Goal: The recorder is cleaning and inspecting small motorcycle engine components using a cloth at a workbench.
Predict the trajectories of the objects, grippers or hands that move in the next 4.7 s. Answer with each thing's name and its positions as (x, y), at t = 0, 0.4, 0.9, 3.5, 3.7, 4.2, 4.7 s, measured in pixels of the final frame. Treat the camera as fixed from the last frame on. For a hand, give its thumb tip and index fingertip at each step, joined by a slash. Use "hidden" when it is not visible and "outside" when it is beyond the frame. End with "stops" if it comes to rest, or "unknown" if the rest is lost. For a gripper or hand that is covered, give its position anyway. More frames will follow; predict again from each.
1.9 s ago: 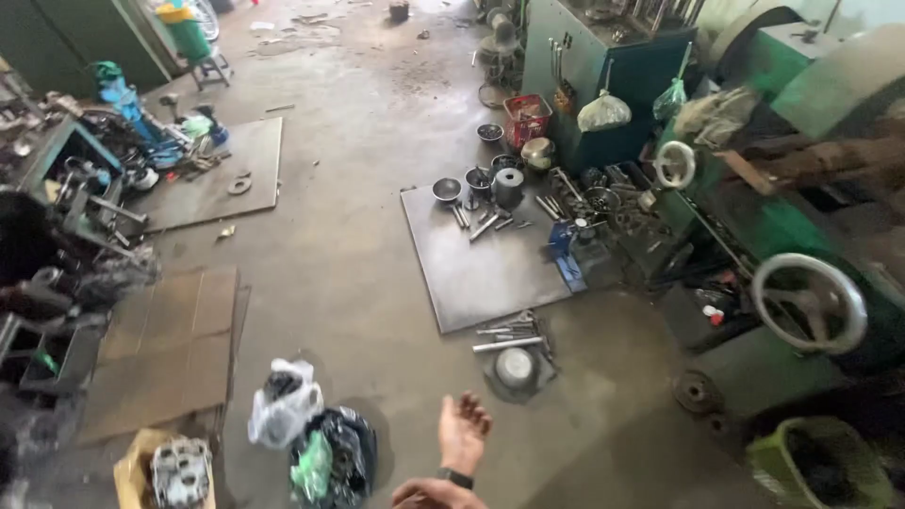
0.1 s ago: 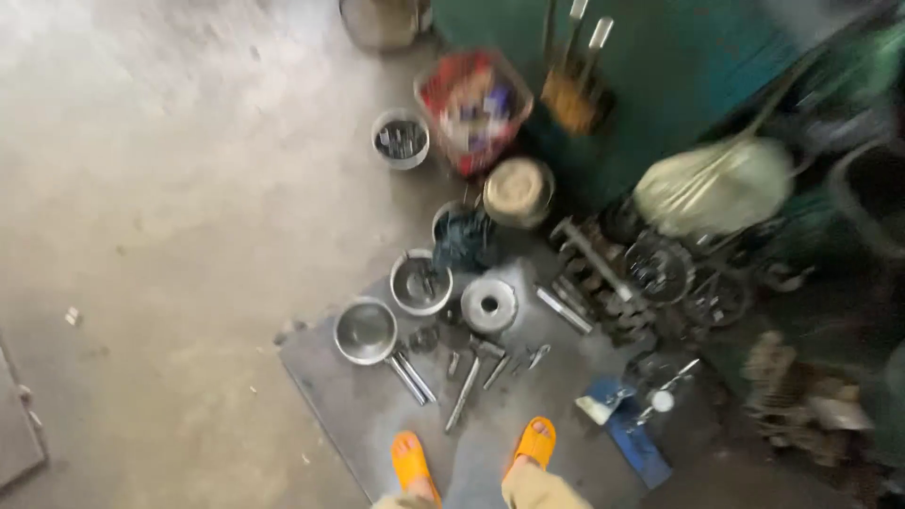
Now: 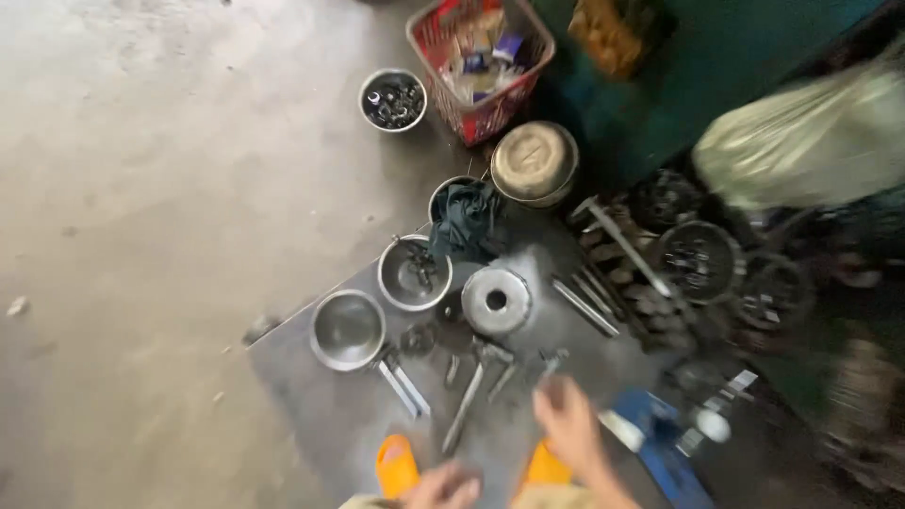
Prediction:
heavy metal cylinder with center hole: (495, 303) (487, 327) (508, 303) (512, 278) stops
dark steel connecting rod: (406, 245) (406, 245) (406, 245) (388, 283) (389, 303) (392, 366) (414, 366)
left hand: (474, 469)/(465, 455) (491, 365)/(465, 345) (509, 333)/(480, 317) (394, 284)/(389, 280) (388, 294)/(386, 291) (395, 367)/(404, 372) (421, 368)/(430, 369)
right hand: (534, 406)/(553, 375) (502, 316)/(508, 293) (516, 295)/(517, 275) unknown

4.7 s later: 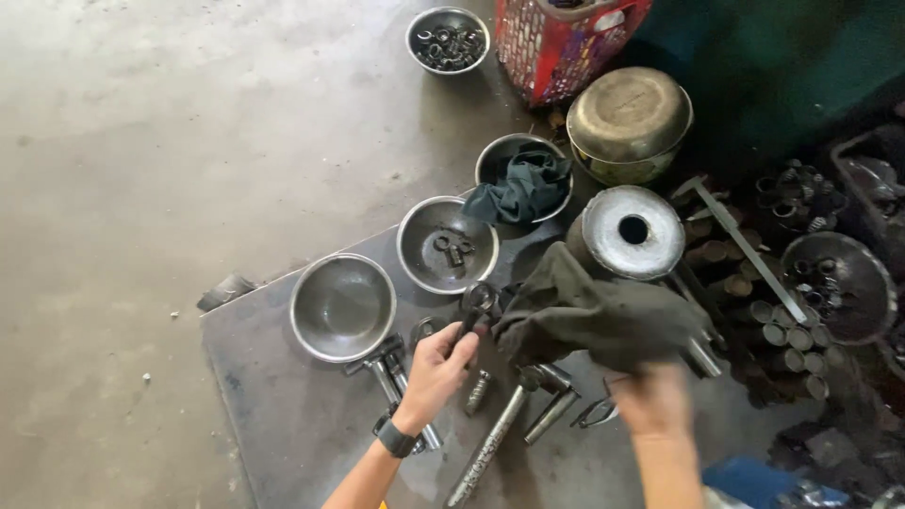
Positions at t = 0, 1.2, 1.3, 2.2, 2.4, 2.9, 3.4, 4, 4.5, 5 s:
dark grey wiping cloth: (594, 322) (548, 314) (537, 314) (551, 345) (542, 381) (535, 346) (532, 355) (535, 353) (611, 345) (581, 363)
dark steel connecting rod: (471, 317) (502, 342) (505, 353) hidden hidden (488, 299) (455, 337) (448, 323) (455, 309) (493, 269)
left hand: (471, 336)/(484, 341) (505, 361)/(510, 361) (509, 365)/(513, 364) (526, 360)/(521, 354) (523, 380)/(531, 367) (492, 335)/(488, 336) (445, 340)/(447, 329) (427, 332)/(414, 331) (476, 319)/(469, 309) (625, 275)/(643, 205)
right hand: (647, 335)/(627, 317) (538, 335)/(536, 317) (529, 333)/(530, 317) (547, 366)/(540, 354) (532, 403)/(525, 382) (550, 350)/(540, 334) (531, 373)/(525, 362) (557, 370)/(553, 363) (650, 376)/(664, 366) (797, 255)/(823, 246)

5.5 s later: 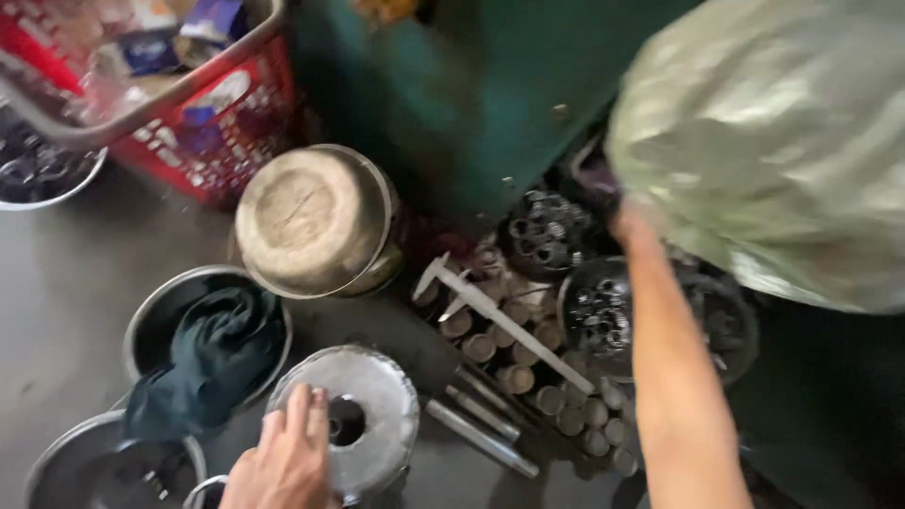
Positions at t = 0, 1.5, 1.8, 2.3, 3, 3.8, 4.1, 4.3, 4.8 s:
dark steel connecting rod: (212, 492) outside outside outside outside outside outside outside outside
clear plastic bag of pink-capped tubes: (600, 173) outside outside outside outside outside outside outside outside
left hand: (324, 470)/(317, 381) outside outside outside outside outside outside outside outside
right hand: (608, 183)/(628, 166) outside outside outside outside outside outside outside outside

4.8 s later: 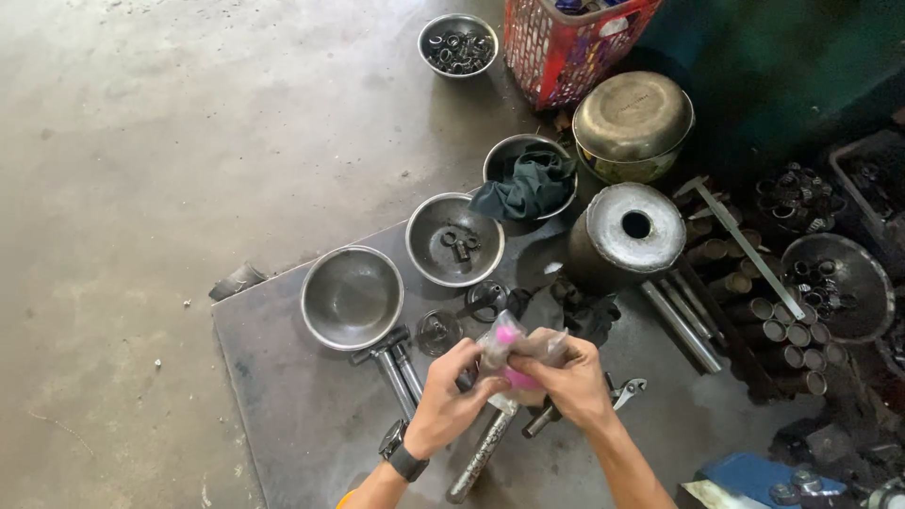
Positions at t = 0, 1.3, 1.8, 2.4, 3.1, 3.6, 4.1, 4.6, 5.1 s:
dark steel connecting rod: (465, 379) (458, 328) (450, 337) (452, 337) (412, 340) (415, 355) (460, 373) (459, 384) (465, 386)
clear plastic bag of pink-capped tubes: (520, 356) (465, 401) (463, 394) (455, 390) (479, 379) stops
small translucent plastic tube: hidden (488, 304) (475, 316) (452, 303) (392, 326) (395, 336) (442, 343) (446, 348) (450, 352)
small pink cap: hidden (499, 330) (492, 353) (500, 362) hidden hidden (539, 367) (533, 368) (527, 370)
shiny steel piston pin: hidden hidden hidden hidden (431, 370) (455, 359) (493, 342) (484, 348) (485, 346)
left hand: (502, 383)/(496, 363) (493, 305)/(505, 303) (470, 305)/(488, 312) (447, 296)/(469, 306) (411, 322)/(415, 313) (404, 332)/(420, 322) (450, 341)/(468, 335) (458, 349)/(470, 343) (470, 351)/(477, 349)
right hand: (517, 365)/(516, 349) (503, 329)/(482, 309) (507, 350)/(483, 324) (481, 346)/(472, 354) (438, 378)/(436, 378) (441, 378)/(441, 373) (497, 355)/(500, 338) (485, 358)/(487, 340) (489, 361)/(488, 339)

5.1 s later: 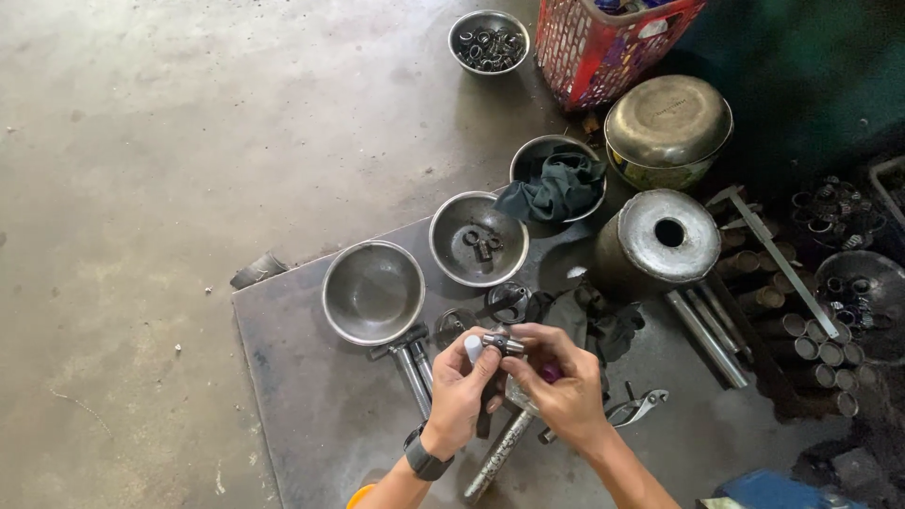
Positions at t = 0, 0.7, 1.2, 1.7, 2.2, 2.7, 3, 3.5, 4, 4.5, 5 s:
dark steel connecting rod: (488, 385) (495, 384) (501, 354) (504, 353) (500, 370) (498, 367) (484, 350) (665, 218) (679, 228) stops
small translucent plastic tube: (474, 349) (476, 351) (491, 365) (490, 372) (476, 352) (475, 353) (462, 319) (537, 280) (609, 243) (521, 298) (522, 311)
small pink cap: (552, 372) (560, 373) (553, 358) (550, 356) (567, 363) (565, 362) hidden hidden hidden hidden (607, 308)
shiny steel piston pin: (509, 345) (510, 344) (522, 345) (520, 352) (521, 341) (519, 341) (567, 318) (765, 341) (680, 333) (582, 296) hidden
left hand: (494, 349)/(501, 347) (499, 351)/(506, 349) (509, 366)/(513, 347) (505, 375)/(509, 351) (492, 354)/(503, 354) (490, 353)/(501, 355) (489, 321)/(495, 321) (698, 247)/(710, 238) (629, 260)/(612, 241) (508, 310)/(509, 293) (516, 328)/(515, 311)
right hand: (513, 361)/(513, 338) (524, 359)/(525, 342) (511, 376)/(515, 326) (514, 382)/(519, 339) (532, 357)/(536, 334) (529, 351)/(531, 335) (562, 330)/(564, 316) (750, 319)/(755, 321) (665, 317)/(670, 316) (587, 304)/(588, 291) (599, 294)/(590, 274)

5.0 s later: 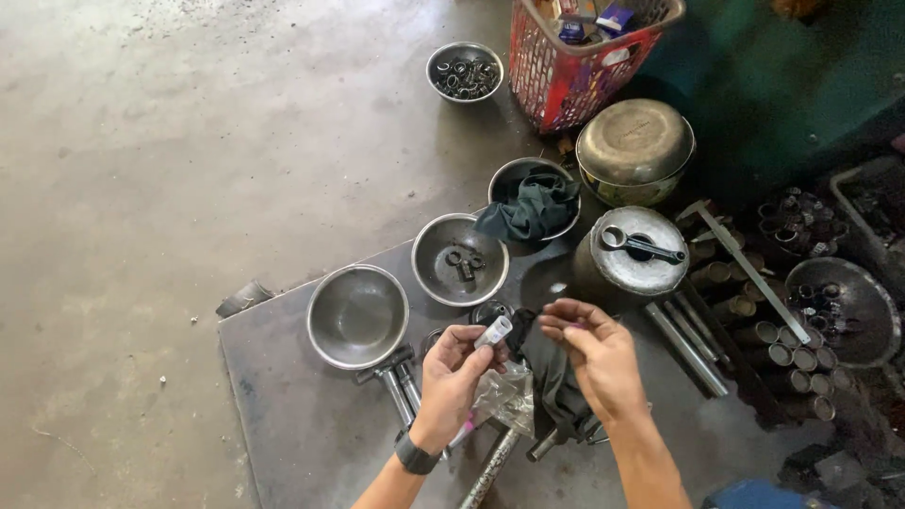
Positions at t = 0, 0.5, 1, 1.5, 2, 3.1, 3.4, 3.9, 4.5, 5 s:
small translucent plastic tube: (493, 334) (503, 346) (502, 349) (504, 350) (512, 359) (495, 370) (487, 372) (482, 378) (501, 372) (502, 358)
small pink cap: (574, 327) (565, 327) (547, 334) (543, 332) (533, 349) (496, 356) (490, 358) (483, 362) (506, 358) (503, 345)
left hand: (488, 350)/(487, 334) (494, 362)/(494, 345) (493, 365)/(493, 349) (494, 366)/(494, 350) (502, 374)/(501, 357) (494, 362)/(505, 356) (488, 363)/(498, 360) (480, 366)/(492, 364) (507, 383)/(520, 381) (503, 366)/(515, 362)
right hand: (565, 314)/(557, 294) (570, 326)/(557, 313) (550, 339)/(548, 322) (548, 341)/(547, 321) (532, 361)/(533, 333) (489, 395)/(498, 341) (484, 399)/(490, 344) (486, 408)/(480, 349) (500, 398)/(503, 349) (509, 382)/(507, 337)

